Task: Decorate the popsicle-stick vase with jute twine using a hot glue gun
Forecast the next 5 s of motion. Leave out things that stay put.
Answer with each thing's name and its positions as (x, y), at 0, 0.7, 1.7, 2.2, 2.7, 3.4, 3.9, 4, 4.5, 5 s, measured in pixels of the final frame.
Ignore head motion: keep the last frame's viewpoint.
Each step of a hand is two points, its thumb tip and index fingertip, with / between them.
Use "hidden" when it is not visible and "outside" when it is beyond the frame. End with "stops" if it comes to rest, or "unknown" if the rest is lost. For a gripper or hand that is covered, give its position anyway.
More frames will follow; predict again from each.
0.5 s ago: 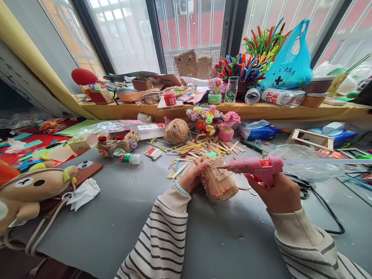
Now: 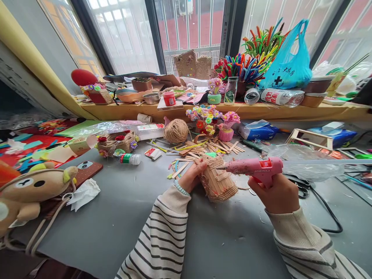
right hand: (257, 176)/(257, 175) (256, 175)/(253, 172) (256, 175)/(260, 178) (256, 174)/(262, 181) (259, 175)/(259, 173) (254, 173)/(261, 180) (255, 177)/(257, 175) (257, 177)/(256, 175) (256, 177)/(256, 171) (257, 175)/(252, 168)

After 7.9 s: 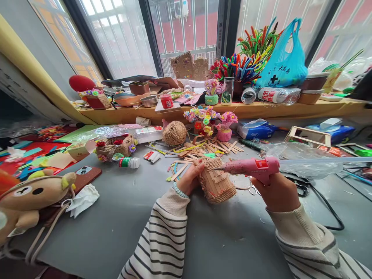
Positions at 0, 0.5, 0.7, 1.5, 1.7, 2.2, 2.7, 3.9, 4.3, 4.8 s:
pink hot glue gun: (257, 167) (258, 168) (260, 168) (265, 162) (264, 160) (263, 156) (257, 154) (252, 157) stops
right hand: (257, 174)/(241, 166) (259, 173)/(253, 168) (260, 172)/(254, 167) (255, 169)/(272, 161) (251, 168)/(270, 163) (257, 165)/(262, 169) (261, 164)/(264, 160) (254, 169)/(259, 159) stops

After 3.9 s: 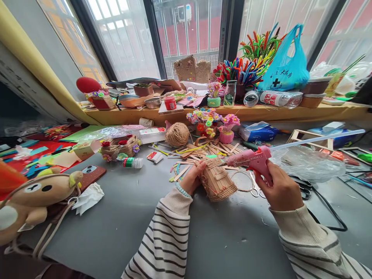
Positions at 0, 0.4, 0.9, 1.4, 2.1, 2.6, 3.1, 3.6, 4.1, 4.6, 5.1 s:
right hand: (257, 170)/(262, 160) (257, 171)/(263, 160) (257, 170)/(262, 160) (257, 170)/(263, 159) (254, 170)/(264, 159) (259, 171)/(264, 158) (261, 172)/(267, 156) stops

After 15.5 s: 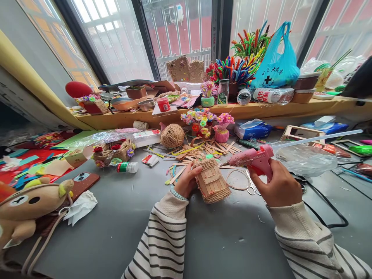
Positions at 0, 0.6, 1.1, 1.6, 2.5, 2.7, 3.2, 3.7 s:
pink hot glue gun: (257, 158) (255, 158) (255, 157) (254, 157) (263, 156) (260, 157) (254, 163) (248, 160)
twine-wrapped popsicle-stick vase: (212, 181) (212, 181) (212, 181) (212, 181) (202, 174) (192, 173) (194, 182) (195, 181)
left hand: (203, 167)/(204, 161) (203, 166)/(203, 161) (203, 166)/(204, 161) (203, 167)/(204, 161) (196, 166)/(194, 154) (182, 164)/(184, 152) (184, 171)/(188, 159) (184, 170)/(188, 159)
right hand: (249, 167)/(264, 161) (251, 168)/(260, 161) (251, 167)/(260, 160) (250, 167)/(262, 159) (254, 162)/(267, 161) (253, 163)/(266, 163) (251, 165)/(262, 164) (243, 163)/(251, 159)

